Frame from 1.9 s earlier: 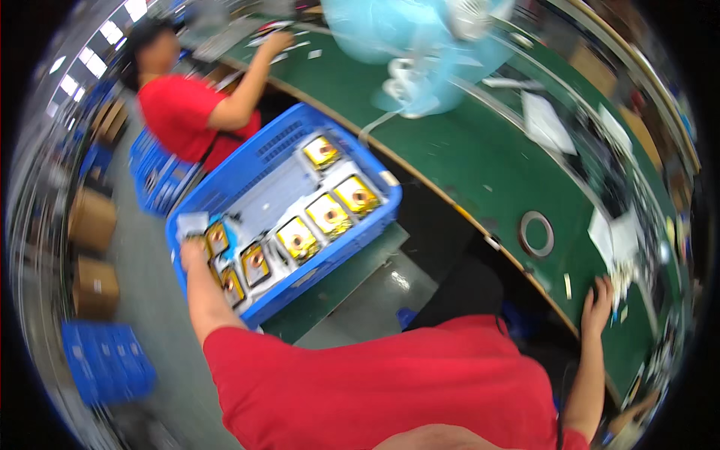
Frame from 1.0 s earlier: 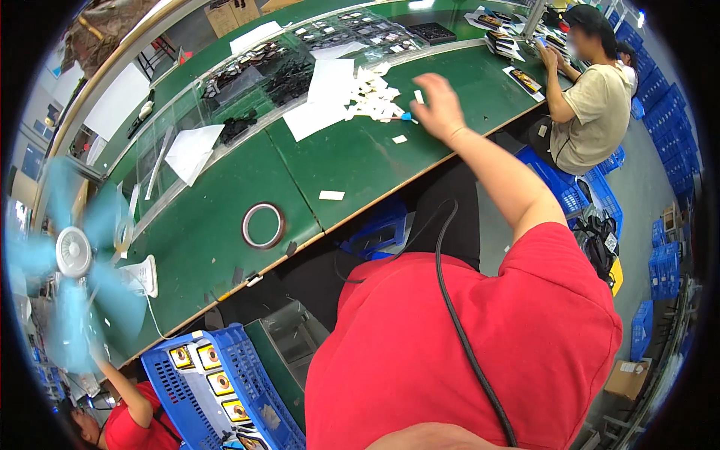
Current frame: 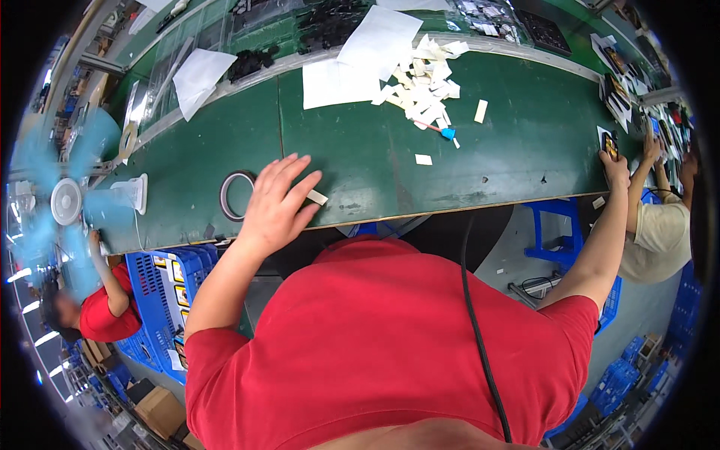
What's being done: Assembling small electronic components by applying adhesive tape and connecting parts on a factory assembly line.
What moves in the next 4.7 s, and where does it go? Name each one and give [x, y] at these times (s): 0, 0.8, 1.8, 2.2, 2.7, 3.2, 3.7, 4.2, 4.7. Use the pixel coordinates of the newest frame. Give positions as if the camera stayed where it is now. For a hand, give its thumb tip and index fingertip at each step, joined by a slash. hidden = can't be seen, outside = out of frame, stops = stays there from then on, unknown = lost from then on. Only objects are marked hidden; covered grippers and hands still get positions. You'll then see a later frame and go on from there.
black device with yellow battery and copper coil: [609, 145] [582, 110] [336, 159] stops
white translucent protective sleeve: [602, 136] [536, 130] [356, 189] stops
small cream backing paper strip: [317, 197] [328, 193] [362, 94] hidden hidden hidden hidden hidden hidden
thin orange tool with blue end: [439, 129] [439, 129] [453, 128] [458, 128] [398, 102] [413, 75] [391, 45] [477, 45] [519, 102]
white paper sheet: [379, 40] [379, 40] [379, 40] [379, 40] [383, 49] [349, 36] [326, 61] [314, 54] [312, 71]
white adhesive pad sheet: [335, 85] [335, 85] [335, 85] [335, 85] [365, 91] [358, 88] [361, 85] [354, 83] [345, 85]
pile of cream backing paper scraps: [423, 81] [423, 81] [423, 81] [423, 81] [423, 81] [423, 81] [443, 66] [442, 77] [435, 68]
left hand: [310, 208]/[316, 173] [323, 195]/[316, 192] [352, 96]/[353, 89] [399, 82]/[403, 75] [351, 86]/[356, 67] [337, 74]/[344, 70] [317, 101]/[325, 96] [357, 96]/[359, 83] [366, 115]/[366, 91]
right hand: [602, 154]/[621, 158] [583, 131]/[582, 100] [388, 153]/[391, 121] [453, 136]/[455, 128] [408, 116]/[409, 118] [421, 80]/[418, 83] [388, 57]/[388, 58] [481, 48]/[476, 47] [467, 136]/[475, 86]

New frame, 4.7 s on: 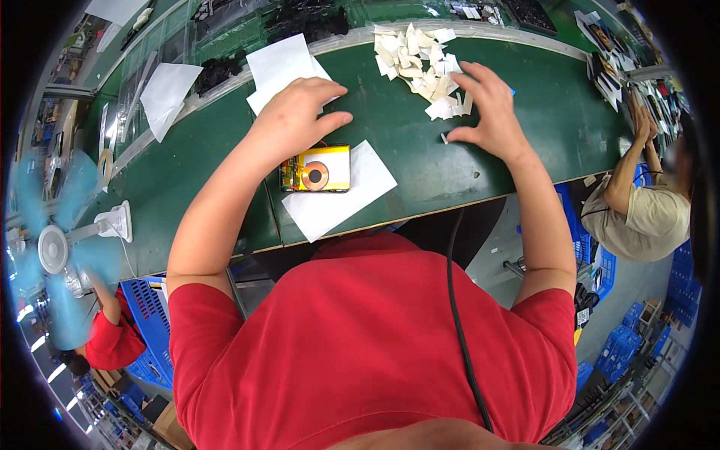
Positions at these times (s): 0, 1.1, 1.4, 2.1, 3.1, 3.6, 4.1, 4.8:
black device with yellow battery and copper coil: [315, 170] [322, 168] [320, 167] [341, 173] [321, 170] [316, 168] [319, 172] [325, 172]
left hand: [343, 117]/[340, 91] [308, 195]/[308, 130] [311, 190]/[305, 128] [328, 197]/[320, 130] [326, 191]/[301, 136] [269, 180]/[243, 141] [308, 166]/[301, 143] [307, 153]/[298, 150]
right hand: [451, 126]/[457, 74] [431, 151]/[421, 100] [391, 174]/[379, 140] [370, 193]/[349, 147] [320, 205]/[301, 146] [351, 189]/[347, 163] [326, 154]/[318, 142] [336, 153]/[336, 152]

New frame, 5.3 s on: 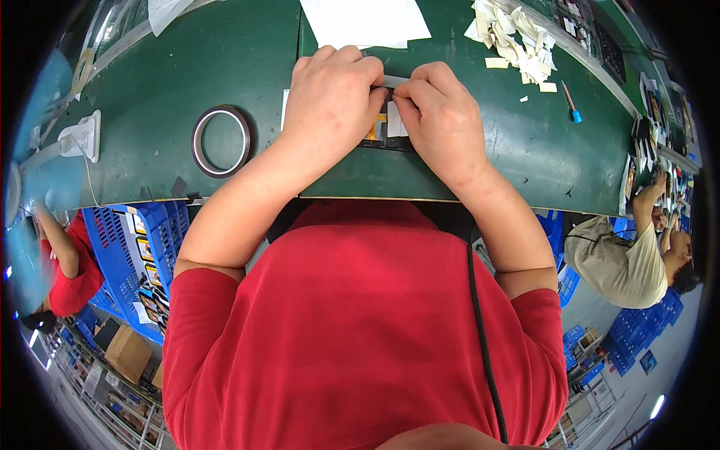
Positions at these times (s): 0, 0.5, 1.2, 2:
black device with yellow battery and copper coil: [384, 121] [390, 125] [404, 122] [407, 124]
left hand: [375, 92]/[371, 85] [382, 103]/[394, 94] [379, 121]/[397, 98] [380, 124]/[402, 101]
right hand: [403, 100]/[405, 95] [416, 102]/[418, 99] [422, 103]/[428, 96] [422, 97]/[425, 93]

